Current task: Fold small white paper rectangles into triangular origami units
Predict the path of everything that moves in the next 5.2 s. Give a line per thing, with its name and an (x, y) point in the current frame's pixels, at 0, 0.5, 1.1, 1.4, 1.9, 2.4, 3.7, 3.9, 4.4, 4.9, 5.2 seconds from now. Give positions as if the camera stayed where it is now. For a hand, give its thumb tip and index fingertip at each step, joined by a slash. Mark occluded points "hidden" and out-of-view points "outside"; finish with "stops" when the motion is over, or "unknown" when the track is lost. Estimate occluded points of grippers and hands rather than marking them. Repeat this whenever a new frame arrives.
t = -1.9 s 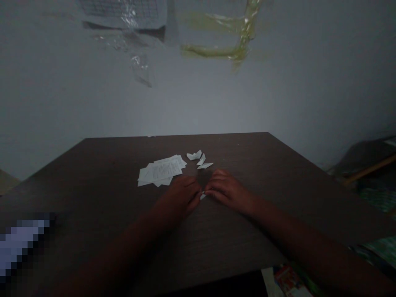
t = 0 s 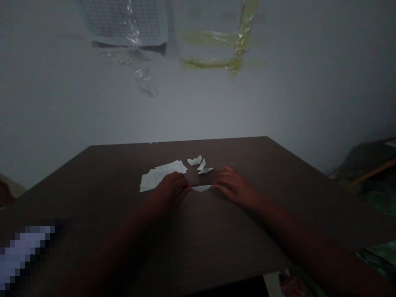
left hand: (188, 187)/(188, 193) (191, 192)/(194, 195) (195, 193)/(196, 200) (191, 190)/(192, 196) (192, 196)/(195, 198) (186, 189)/(188, 188) (198, 193)/(200, 186) (198, 193)/(200, 186) (201, 199)/(203, 195) (204, 202)/(202, 197) (204, 204)/(200, 198)
right hand: (211, 186)/(212, 190) (210, 190)/(209, 192) (212, 187)/(210, 188) (214, 184)/(209, 180) (204, 194)/(205, 197) (208, 189)/(207, 190) (207, 192)/(204, 179) (208, 186)/(209, 176) (203, 195)/(204, 181) (202, 199)/(202, 184) (203, 200)/(202, 184)

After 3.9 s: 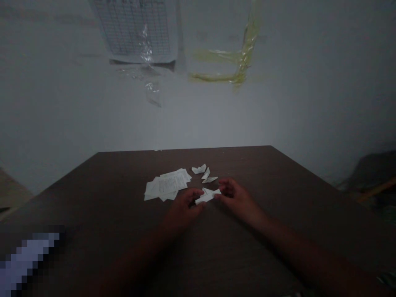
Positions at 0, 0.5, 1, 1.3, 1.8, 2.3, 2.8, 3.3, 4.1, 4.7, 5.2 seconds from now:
small folded white paper: (208, 196) (210, 199) (212, 201) (212, 200) (213, 198) (216, 197) (214, 202) (212, 201) (210, 199) (209, 202) (208, 204)
left hand: (203, 203)/(205, 196) (206, 210)/(208, 205) (209, 213)/(207, 207) (210, 215)/(205, 208) (208, 210)/(203, 204) (208, 208)/(209, 204) (208, 209)/(214, 197) (202, 208)/(211, 197) (202, 207)/(212, 200) (203, 208)/(210, 210) (202, 210)/(208, 212)
right hand: (213, 196)/(214, 185) (208, 206)/(209, 191) (208, 210)/(207, 194) (209, 211)/(207, 194) (209, 207)/(209, 192) (212, 202)/(211, 189) (213, 203)/(213, 197) (214, 198)/(211, 197) (210, 203)/(212, 197) (208, 210)/(211, 201) (208, 206)/(209, 203)

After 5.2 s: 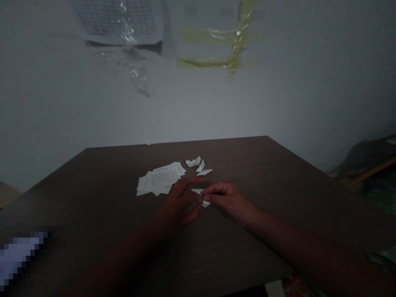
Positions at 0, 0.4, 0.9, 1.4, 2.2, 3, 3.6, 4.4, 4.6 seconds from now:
small folded white paper: (202, 197) (202, 197) (201, 196) (202, 197) (200, 194) (199, 188) (199, 191) (205, 200) (205, 201)
left hand: (196, 204)/(201, 205) (197, 205)/(201, 207) (196, 204)/(201, 207) (196, 203)/(200, 204) (198, 201)/(201, 191) (196, 195)/(197, 188) (197, 199)/(198, 194) (199, 204)/(205, 196) (197, 204)/(205, 195)
right hand: (201, 199)/(202, 196) (200, 204)/(203, 197) (202, 201)/(207, 198) (200, 199)/(201, 198) (203, 195)/(207, 190) (202, 198)/(202, 197) (205, 196)/(202, 194) (208, 195)/(204, 198) (208, 195)/(204, 199)

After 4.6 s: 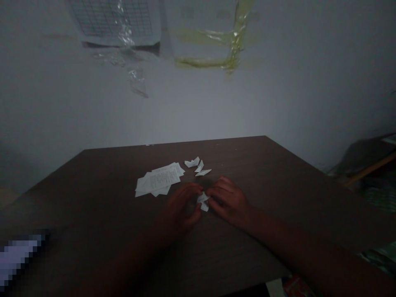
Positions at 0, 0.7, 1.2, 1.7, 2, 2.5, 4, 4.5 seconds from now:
small folded white paper: (204, 201) (204, 204) (204, 202) (206, 211) (203, 216) (204, 209) (201, 202) (200, 192)
left hand: (196, 205)/(203, 195) (199, 199)/(199, 202) (200, 201)/(201, 203) (202, 204)/(201, 206) (204, 202)/(200, 209) (203, 199)/(200, 208) (197, 196)/(198, 199) (194, 193)/(199, 190)
right hand: (207, 195)/(203, 199) (205, 198)/(199, 201) (207, 199)/(204, 204) (206, 203)/(204, 205) (202, 208)/(205, 206) (201, 204)/(205, 202) (203, 195)/(203, 196) (203, 192)/(202, 189)

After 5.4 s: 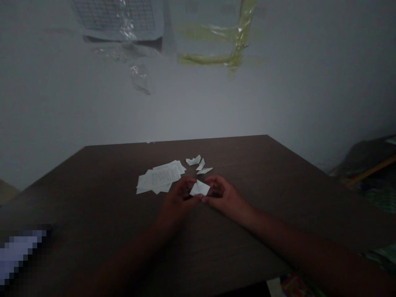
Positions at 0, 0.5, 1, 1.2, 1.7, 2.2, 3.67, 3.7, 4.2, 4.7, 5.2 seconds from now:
small folded white paper: (200, 189) (198, 190) (201, 192) (202, 191) (202, 192) (198, 204) (201, 189) stops
left hand: (203, 195)/(195, 185) (203, 192)/(202, 193) (201, 189)/(201, 194) (199, 188)/(200, 194) (196, 188)/(194, 199) (195, 194)/(197, 197) (197, 190)/(194, 193) (197, 190)/(195, 193) (198, 190)/(193, 194) (198, 189)/(192, 195) (199, 191)/(190, 196)
right hand: (199, 201)/(204, 185) (202, 197)/(205, 192) (203, 198)/(209, 199) (204, 198)/(211, 198) (206, 194)/(211, 196) (205, 211)/(198, 203) (204, 189)/(205, 188) (204, 189)/(205, 188) (205, 188)/(209, 190) (205, 187)/(212, 188) (206, 187)/(214, 189)

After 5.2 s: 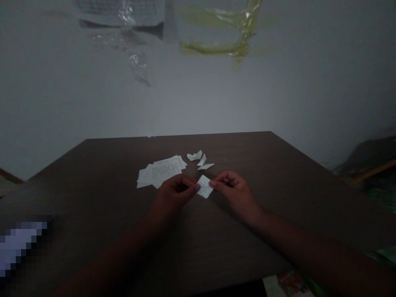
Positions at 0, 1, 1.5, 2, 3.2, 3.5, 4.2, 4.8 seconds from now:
small folded white paper: (205, 186) (205, 191) (206, 193) (205, 191) (202, 196) stops
left hand: (200, 186)/(191, 191) (205, 194)/(201, 191) (207, 194)/(203, 197) (199, 193)/(199, 192) (195, 198)/(197, 201) (196, 200)/(197, 203) (192, 201)/(193, 206) (195, 198)/(191, 204)
right hand: (207, 183)/(215, 185) (207, 186)/(216, 187) (203, 191)/(214, 187) (206, 189)/(208, 184) (209, 197)/(205, 199) (207, 200)/(205, 199) (209, 200)/(209, 205) (206, 198)/(212, 204)

